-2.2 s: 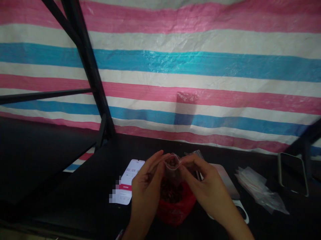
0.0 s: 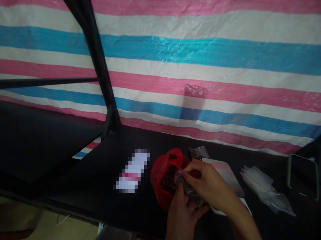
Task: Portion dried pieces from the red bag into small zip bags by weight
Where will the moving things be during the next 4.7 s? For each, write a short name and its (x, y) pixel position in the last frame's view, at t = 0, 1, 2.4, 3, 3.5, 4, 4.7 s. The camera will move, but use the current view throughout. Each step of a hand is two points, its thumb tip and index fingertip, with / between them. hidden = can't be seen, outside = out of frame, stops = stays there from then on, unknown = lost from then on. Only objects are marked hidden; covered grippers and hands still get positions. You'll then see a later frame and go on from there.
small clear zip bag: (189, 187) (200, 172) (198, 168) (204, 171) (226, 175) (215, 154) (215, 154)
left hand: (182, 179)/(190, 177) (197, 163)/(198, 161) (200, 159)/(200, 161) (200, 161)/(199, 165) (189, 158)/(189, 149) (176, 164)/(184, 164) (164, 171)/(170, 173)
right hand: (183, 171)/(181, 177) (208, 161)/(204, 164) (204, 159)/(202, 162) (201, 160)/(199, 164) (226, 158)/(224, 158) (252, 161)/(243, 160) (240, 159)/(233, 160)

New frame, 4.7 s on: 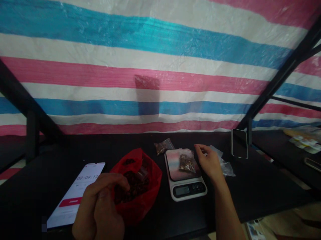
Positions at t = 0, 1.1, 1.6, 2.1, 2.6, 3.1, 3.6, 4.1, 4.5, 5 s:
small clear zip bag: hidden hidden (200, 156) (152, 185) (105, 209) (97, 213) (110, 193) (136, 183) (93, 191) (97, 206)
small clear plastic scoop cup: (143, 173) (143, 173) (142, 173) (141, 174) (141, 174) (131, 185) (129, 173) (129, 176) (142, 171) (129, 181)
left hand: (106, 186)/(117, 185) (99, 189)/(117, 184) (140, 189)/(139, 173) (154, 193)/(148, 168) (111, 186)/(113, 181) (98, 187)/(116, 190) (113, 191)/(112, 172) (139, 183)/(141, 163) (103, 183)/(98, 163) (96, 195)/(107, 183)
right hand: (196, 145)/(193, 147) (189, 141)/(189, 141) (197, 155)/(196, 153) (155, 179)/(152, 180) (144, 174)/(140, 169) (140, 185)/(122, 184) (135, 177)/(130, 169) (144, 175)/(114, 178) (147, 172)/(135, 166) (137, 181)/(121, 179)

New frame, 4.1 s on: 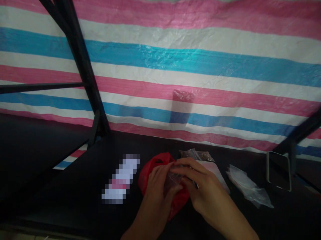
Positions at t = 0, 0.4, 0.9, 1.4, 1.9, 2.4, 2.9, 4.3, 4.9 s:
small clear zip bag: (172, 182) (146, 179) (140, 192) (140, 181) (167, 176) (153, 173) (143, 187) (154, 175) (157, 173)
small clear plastic scoop cup: (176, 173) (180, 172) (164, 179) (160, 177) (173, 170) (175, 160) (164, 173) (170, 166) (171, 162)
left hand: (174, 183)/(175, 165) (154, 174)/(147, 157) (143, 183)/(145, 175) (145, 174)/(144, 166) (167, 179)/(168, 161) (157, 173)/(152, 156) (144, 171)/(146, 167) (156, 175)/(154, 160) (160, 174)/(158, 158)
right hand: (183, 176)/(163, 172) (181, 174)/(171, 167) (167, 181)/(154, 176) (164, 182)/(158, 172) (178, 173)/(166, 168) (179, 167)/(167, 160) (168, 174)/(156, 169) (172, 172)/(168, 163) (178, 165)/(166, 162)

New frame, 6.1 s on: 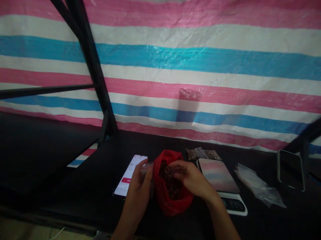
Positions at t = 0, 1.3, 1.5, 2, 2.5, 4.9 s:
small clear zip bag: hidden (160, 167) (157, 168) (174, 170) (175, 175) (215, 175)
small clear plastic scoop cup: (170, 172) (179, 166) (179, 170) hidden hidden (176, 176)
right hand: (174, 177)/(166, 169) (183, 171)/(176, 163) (178, 173)/(174, 163) (181, 158)/(176, 159) (180, 163)/(177, 163) (249, 157)/(240, 154)

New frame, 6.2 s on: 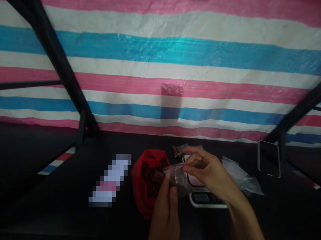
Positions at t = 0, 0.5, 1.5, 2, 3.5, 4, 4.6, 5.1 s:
small clear zip bag: (178, 180) (166, 188) (164, 186) (158, 178) (199, 170) (200, 170) (176, 179) (161, 182)
left hand: (173, 189)/(172, 172) (163, 182)/(159, 183) (152, 182)/(154, 179) unknown
right hand: (182, 166)/(181, 152) (158, 169)/(154, 153) (154, 172)/(150, 159) (161, 170)/(159, 152) (213, 154)/(209, 156) (206, 157)/(203, 158) (180, 166)/(178, 153) (154, 167)/(149, 170)

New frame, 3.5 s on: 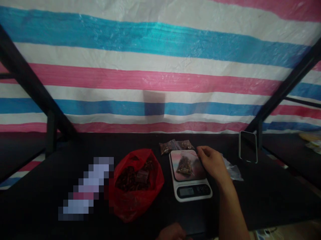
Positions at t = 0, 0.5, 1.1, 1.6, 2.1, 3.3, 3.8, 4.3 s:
small clear zip bag: (185, 165) (186, 165) (159, 177) (147, 182) (148, 181) (187, 168) stops
right hand: (198, 147)/(194, 150) (191, 151)/(189, 153) (161, 164)/(159, 151) (136, 168)/(131, 171) (134, 168)/(129, 168) (201, 149)/(197, 151) (196, 152)/(191, 156) (190, 156)/(190, 163)

